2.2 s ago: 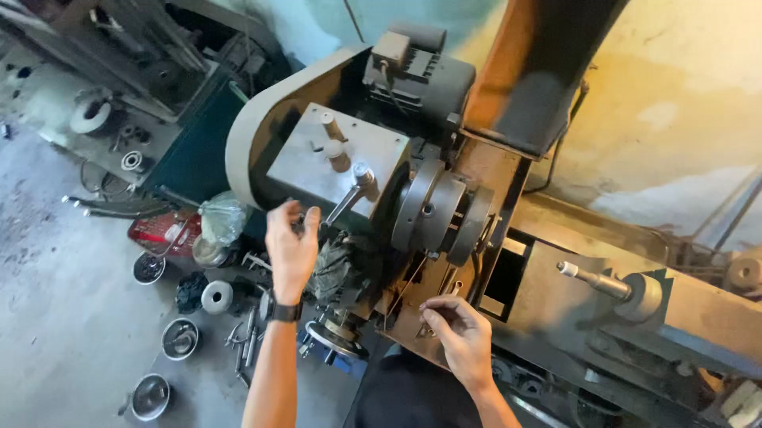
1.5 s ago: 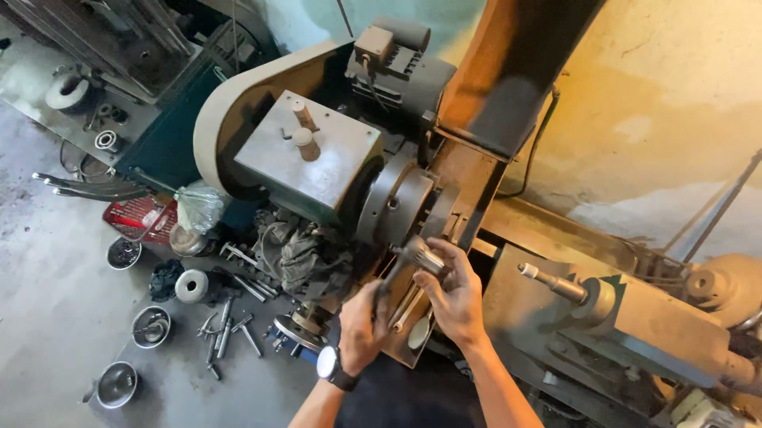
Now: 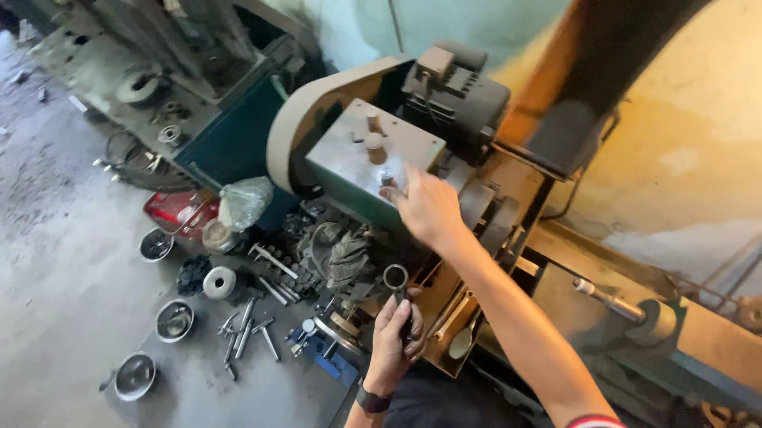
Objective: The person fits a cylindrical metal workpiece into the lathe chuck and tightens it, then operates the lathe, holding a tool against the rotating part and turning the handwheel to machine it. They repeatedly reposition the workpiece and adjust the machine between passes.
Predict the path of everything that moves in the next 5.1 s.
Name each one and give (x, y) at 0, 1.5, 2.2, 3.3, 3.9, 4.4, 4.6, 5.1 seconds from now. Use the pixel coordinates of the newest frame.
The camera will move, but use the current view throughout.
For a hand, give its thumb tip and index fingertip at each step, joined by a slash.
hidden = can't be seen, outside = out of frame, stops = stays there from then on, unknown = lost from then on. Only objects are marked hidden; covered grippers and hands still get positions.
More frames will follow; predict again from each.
steel connecting rod: (400, 297) (489, 316) (501, 317) (473, 309) (485, 223) (460, 230) stops
left hand: (403, 302)/(418, 292) (476, 327)/(477, 334) (498, 331)/(501, 310) (466, 310)/(491, 297) (486, 230)/(495, 220) (479, 231)/(491, 221) stops
right hand: (382, 191)/(404, 179) (506, 326)/(496, 301) (499, 336)/(499, 302) (490, 315)/(472, 329) (486, 278)/(481, 266) (447, 263)/(474, 230) (455, 264)/(477, 229) (456, 265)/(479, 231)

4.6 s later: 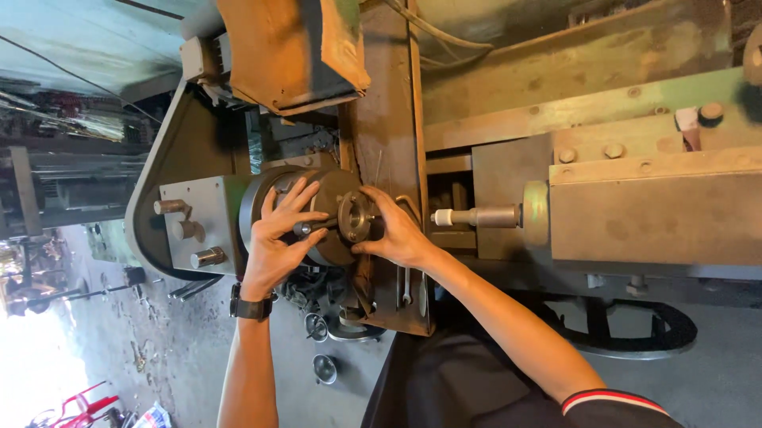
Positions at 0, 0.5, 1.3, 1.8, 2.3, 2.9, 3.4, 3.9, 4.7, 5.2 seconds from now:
steel connecting rod: (331, 222) (334, 222) (338, 222) (335, 225) (329, 230) (347, 236) hidden hidden hidden hidden
left hand: (324, 235)/(326, 215) (326, 236)/(328, 216) (328, 236)/(327, 216) (326, 237)/(325, 217) (326, 237)/(325, 219) (355, 220)/(349, 197) (370, 196)/(369, 185) (381, 199)/(374, 187) (385, 235)/(378, 216) (382, 241)/(383, 213)
right hand: (355, 252)/(363, 186) (356, 253)/(366, 189) (355, 254)/(366, 193) (357, 254)/(367, 193) (356, 256)/(367, 192) (359, 258)/(367, 195) (366, 251)/(375, 197) (378, 237)/(382, 196) stops

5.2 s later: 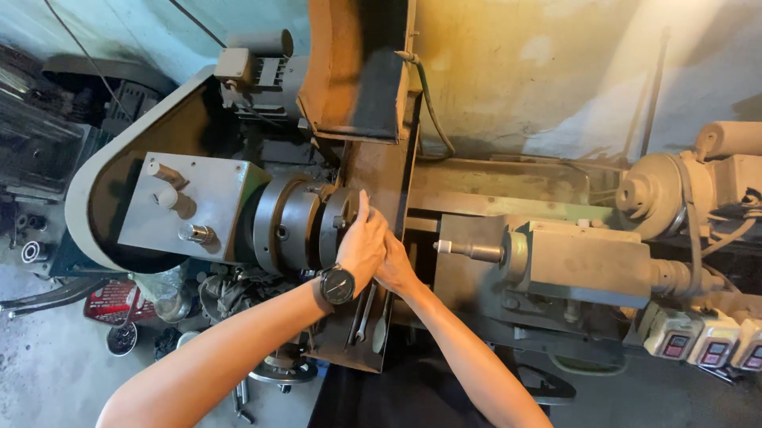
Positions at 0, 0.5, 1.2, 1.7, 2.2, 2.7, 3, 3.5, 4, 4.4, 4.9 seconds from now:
steel connecting rod: hidden hidden hidden (355, 236) (355, 236) (355, 236) (355, 236) (357, 241) (347, 255) (344, 275) (354, 259)
steel combination wrench: (366, 311) (366, 311) (366, 311) (366, 311) (378, 310) (396, 268) (394, 259) (376, 248) (388, 252) (378, 249) (373, 252)
left hand: (368, 256)/(373, 234) (370, 253)/(372, 226) (369, 250)/(373, 226) (293, 206)/(279, 184) (291, 198)/(278, 179) (285, 201)/(274, 181) (283, 204)/(272, 184) (286, 202)/(267, 178) (275, 232)/(252, 204) (288, 258)/(250, 232) (287, 192)/(270, 175)
right hand: (357, 255)/(369, 224) (377, 241)/(374, 235) (359, 246)/(366, 234) (382, 271)/(386, 267) (371, 315)/(381, 308) (388, 277)/(390, 268) (386, 267)/(393, 256) (380, 271)/(376, 239) (385, 267)/(383, 244) (378, 264)/(378, 241) (366, 270)/(370, 242)

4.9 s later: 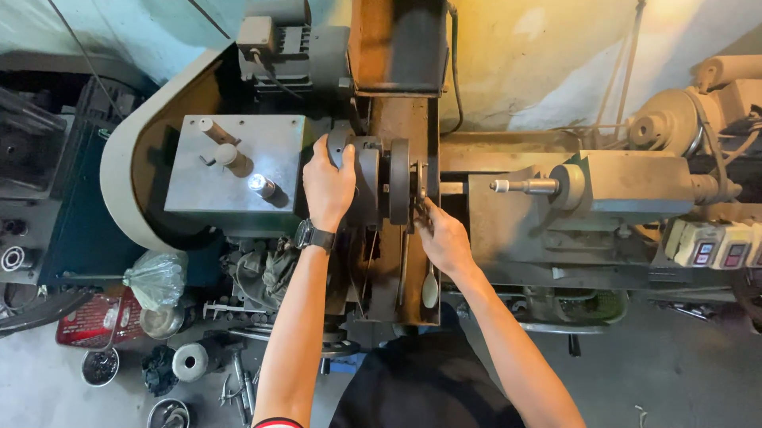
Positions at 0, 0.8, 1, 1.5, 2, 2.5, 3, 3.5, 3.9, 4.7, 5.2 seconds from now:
steel connecting rod: (413, 208) (417, 181) (416, 169) (417, 158) (418, 152) (398, 160) (370, 219) (420, 184) (418, 198) (405, 208) (423, 180)
round lathe chuck with fixture plate: (368, 182) (365, 177) (371, 182) (372, 180) (371, 178) (334, 191) (305, 191) (331, 185) (337, 191) (336, 193) (342, 190)
steel combination wrench: (424, 204) (435, 202) (427, 204) (435, 208) (425, 246) (423, 254) stops
straight steel bar: (402, 269) (402, 269) (402, 269) (402, 269) (402, 269) (460, 268) (453, 225) (452, 221) (467, 191) (420, 109) (470, 106)
left hand: (349, 147)/(326, 135) (346, 211)/(321, 192) (354, 158)/(334, 134) (353, 148)/(331, 131) (351, 147)/(331, 133) (332, 135)/(310, 143) (322, 260)/(308, 243) (326, 147)/(304, 135) (330, 174)/(301, 158) (331, 134)/(309, 137) (333, 164)/(311, 156)
right hand: (419, 222)/(420, 195) (433, 214)/(433, 196) (427, 218)/(427, 197) (428, 219)/(429, 205) (405, 275)/(417, 254) (449, 272)/(440, 266) (443, 228)/(438, 231) (444, 225)/(439, 228) (457, 194)/(449, 198) (410, 118)/(413, 132) (458, 104)/(449, 116)

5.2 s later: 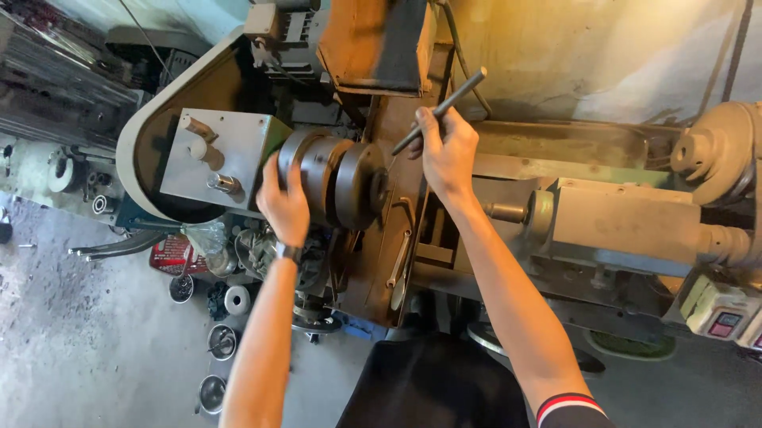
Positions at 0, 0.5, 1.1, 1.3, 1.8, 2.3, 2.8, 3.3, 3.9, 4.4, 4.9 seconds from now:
steel connecting rod: (377, 190) (373, 188) (372, 187) (374, 189) (376, 184) (372, 159) (378, 179) (375, 152) (364, 215) (362, 223) (364, 223)
straight steel bar: (439, 111) (453, 131) (447, 130) (421, 118) (406, 107) (449, 105) (443, 113) (447, 104) (405, 97) (377, 111) (384, 108)
left hand: (299, 163)/(284, 152) (293, 245)/(283, 235) (312, 123)/(300, 116) (317, 129)/(301, 134) (316, 127)/(296, 129) (308, 239)/(289, 226) (291, 145)/(271, 131) (292, 221)/(264, 207) (295, 142)/(281, 132) (364, 246)/(354, 237) (361, 243)/(356, 237)
right hand: (422, 108)/(417, 120) (437, 128)/(431, 135) (428, 128)/(424, 139) (408, 120)/(407, 134) (390, 113)/(389, 127) (430, 101)/(425, 115) (423, 109)/(418, 123) (425, 102)/(421, 120) (390, 96)/(388, 111) (364, 112)/(370, 124) (368, 114)/(372, 125)

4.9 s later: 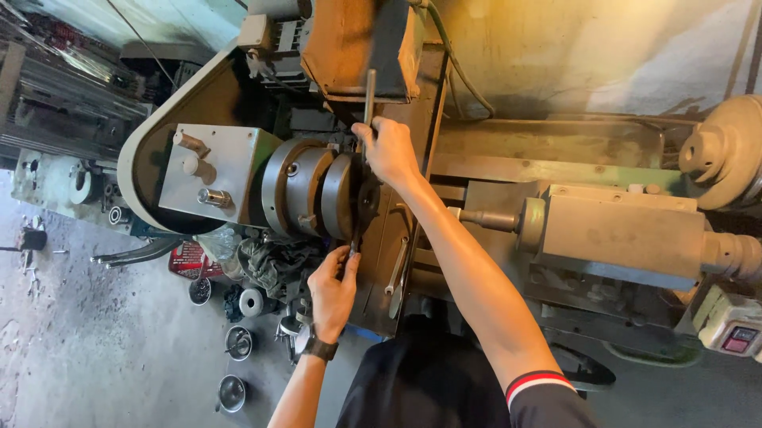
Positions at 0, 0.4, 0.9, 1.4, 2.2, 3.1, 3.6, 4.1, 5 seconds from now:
steel connecting rod: (356, 234) (357, 228) (361, 193) (356, 216) (364, 194) (364, 194) (364, 194) (364, 194) (368, 189)
round lathe chuck with fixture plate: (311, 191) (319, 185) (311, 183) (326, 188) (338, 179) (339, 182) (341, 185) (341, 186) (324, 189)
steel combination wrench: (396, 265) (396, 265) (396, 265) (396, 265) (409, 248) (405, 250) (412, 203) (410, 205) (408, 199)
straight steel bar: (368, 121) (438, 138) (461, 150) (462, 166) (339, 277) stops
left hand: (354, 254)/(349, 248) (305, 128)/(290, 126) (290, 235)/(270, 228) (272, 160)/(260, 146) (309, 130)/(295, 137) (315, 139)/(302, 137) (316, 143)/(301, 138) (316, 144)/(302, 138) (304, 161)/(281, 141)
right hand: (356, 125)/(362, 136) (411, 137)/(419, 156) (416, 143)/(420, 164) (422, 154)/(422, 168) (405, 262)/(397, 250) (392, 284)/(392, 277) (407, 215)/(411, 202) (399, 213)/(402, 206) (401, 208)/(403, 200)

